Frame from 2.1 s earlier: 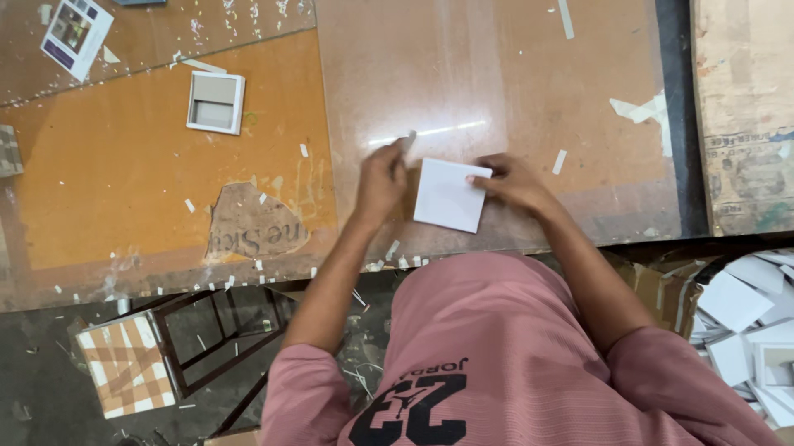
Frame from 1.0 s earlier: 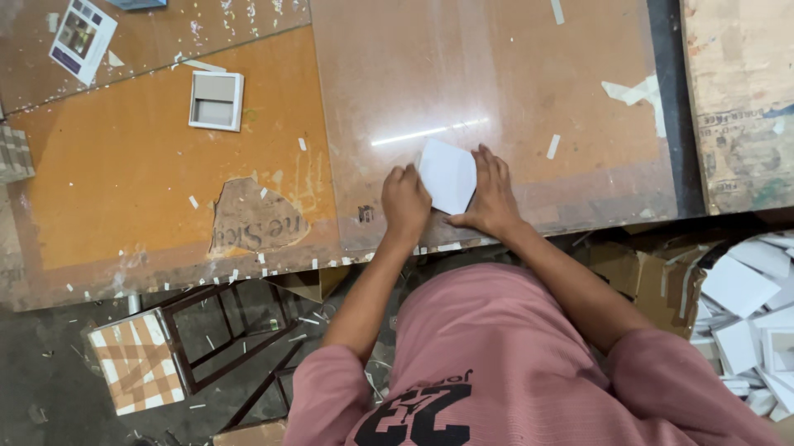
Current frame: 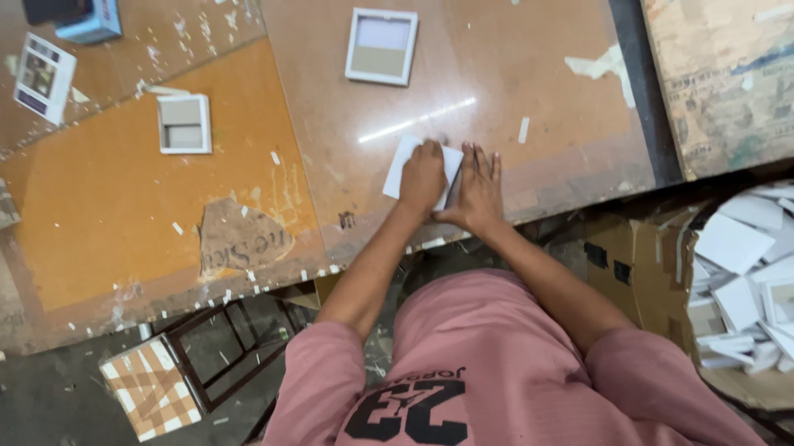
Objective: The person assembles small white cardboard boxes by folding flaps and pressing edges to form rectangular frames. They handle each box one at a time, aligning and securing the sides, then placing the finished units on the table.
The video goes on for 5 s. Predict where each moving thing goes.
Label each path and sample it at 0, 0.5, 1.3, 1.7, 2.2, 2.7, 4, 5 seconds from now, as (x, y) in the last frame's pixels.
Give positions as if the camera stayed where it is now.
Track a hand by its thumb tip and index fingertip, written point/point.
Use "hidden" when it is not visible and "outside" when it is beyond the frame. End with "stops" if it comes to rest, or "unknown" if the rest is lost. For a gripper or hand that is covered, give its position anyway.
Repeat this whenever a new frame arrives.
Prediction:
small white cardboard box: (421, 172) (426, 173) (422, 180) (397, 165) (419, 168) (420, 167) hidden hidden
small white cardboard box: (381, 47) (381, 47) (381, 47) (381, 47) (381, 47) (381, 47) (381, 47) (437, 194)
flat wooden creasing stick: (440, 142) (412, 173) (437, 205) (382, 191) (367, 211) (378, 197) (395, 237) (382, 188)
left hand: (438, 167)/(440, 155) (444, 181)/(450, 174) (436, 211)/(438, 201) (388, 196)/(389, 191) (393, 192)/(391, 178) (404, 184)/(406, 169) (415, 239)/(413, 220) (403, 173)/(406, 147)
right hand: (432, 216)/(473, 148) (435, 216)/(468, 148) (434, 219)/(454, 161) (429, 225)/(446, 159) (417, 214)/(443, 166) (416, 214)/(446, 157) (393, 123)/(414, 61) (454, 177)/(419, 171)

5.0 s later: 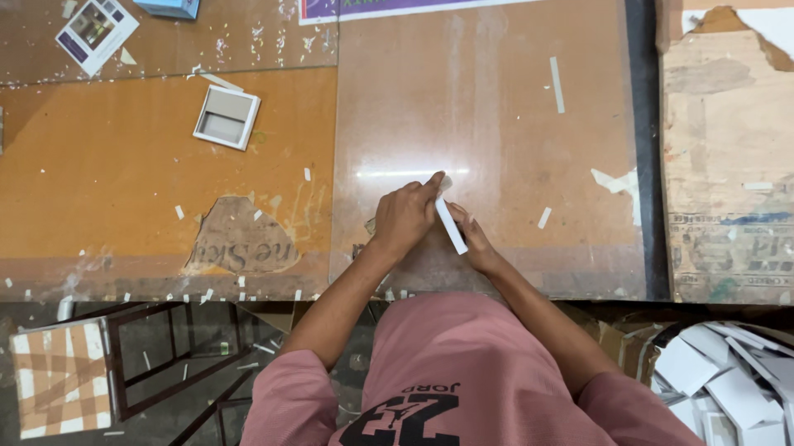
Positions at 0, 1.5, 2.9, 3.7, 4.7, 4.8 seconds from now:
small white cardboard box: (452, 225) (452, 209) (453, 212) (445, 199) (455, 205) (456, 206)
flat wooden creasing stick: (409, 204) (450, 233) (466, 237) (444, 221) (464, 230) (475, 229)
left hand: (433, 197)/(442, 175) (454, 234)/(471, 209) (470, 236)/(479, 217) (450, 221)/(453, 203) (450, 230)/(460, 221) (466, 231)/(475, 219)
right hand: (473, 214)/(438, 202) (469, 232)/(453, 236) (505, 222)/(456, 217) (465, 232)/(456, 215) (487, 232)/(460, 214) (486, 232)/(458, 215)

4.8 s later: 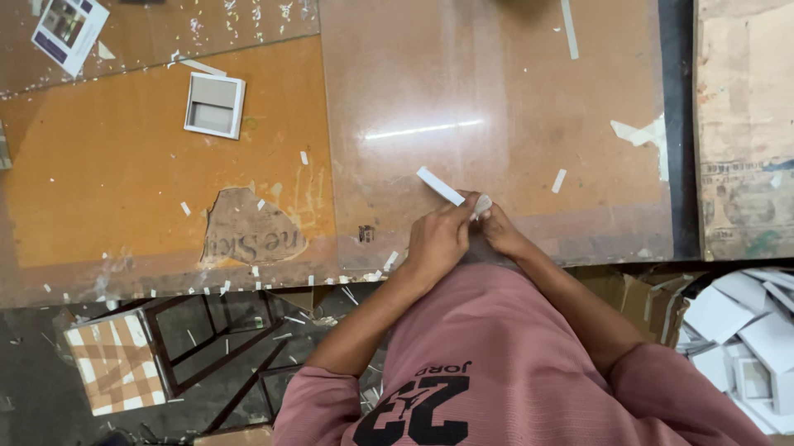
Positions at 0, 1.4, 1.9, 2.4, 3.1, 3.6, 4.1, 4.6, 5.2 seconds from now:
small white cardboard box: (447, 191) (457, 191) (457, 181) (461, 188) (454, 186) (455, 182) (491, 163) (480, 188) (484, 175)
flat wooden creasing stick: (469, 214) (413, 182) (439, 175) (424, 192) (427, 247) (434, 213) (382, 233) (373, 221) (466, 225)
left hand: (460, 218)/(468, 203) (424, 178)/(424, 168) (471, 182)/(478, 176) (452, 198)/(463, 191) (452, 226)/(456, 222) (461, 227)/(468, 221) (398, 223)/(402, 214) (412, 199)/(407, 185) (447, 193)/(434, 176)
right hand: (484, 213)/(455, 195) (468, 202)/(513, 158) (450, 227)/(494, 174) (450, 228)/(493, 175) (448, 226)/(487, 180) (452, 231)/(485, 174) (520, 187)/(494, 172) (506, 226)/(534, 206) (506, 215)/(520, 195)

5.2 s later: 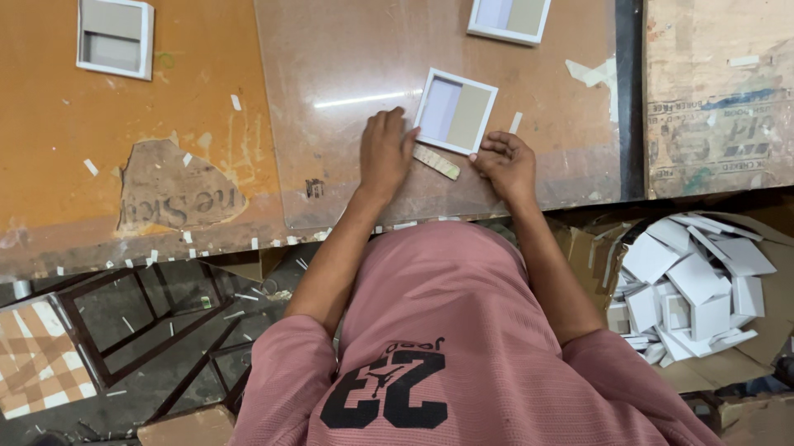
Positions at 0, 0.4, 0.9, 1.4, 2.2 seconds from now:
small white cardboard box: (454, 113) (453, 113) (450, 126) (523, 158) (700, 287)
flat wooden creasing stick: (433, 161) (433, 161) (433, 161) (439, 174) (415, 172)
left hand: (415, 132)/(401, 113) (425, 132)/(413, 125) (423, 130)/(418, 123) (419, 160)/(420, 139) (390, 183)/(396, 173)
right hand: (474, 157)/(489, 137) (478, 152)/(482, 144) (426, 159)/(446, 83) (500, 191)/(553, 139) (491, 63)/(511, 18)

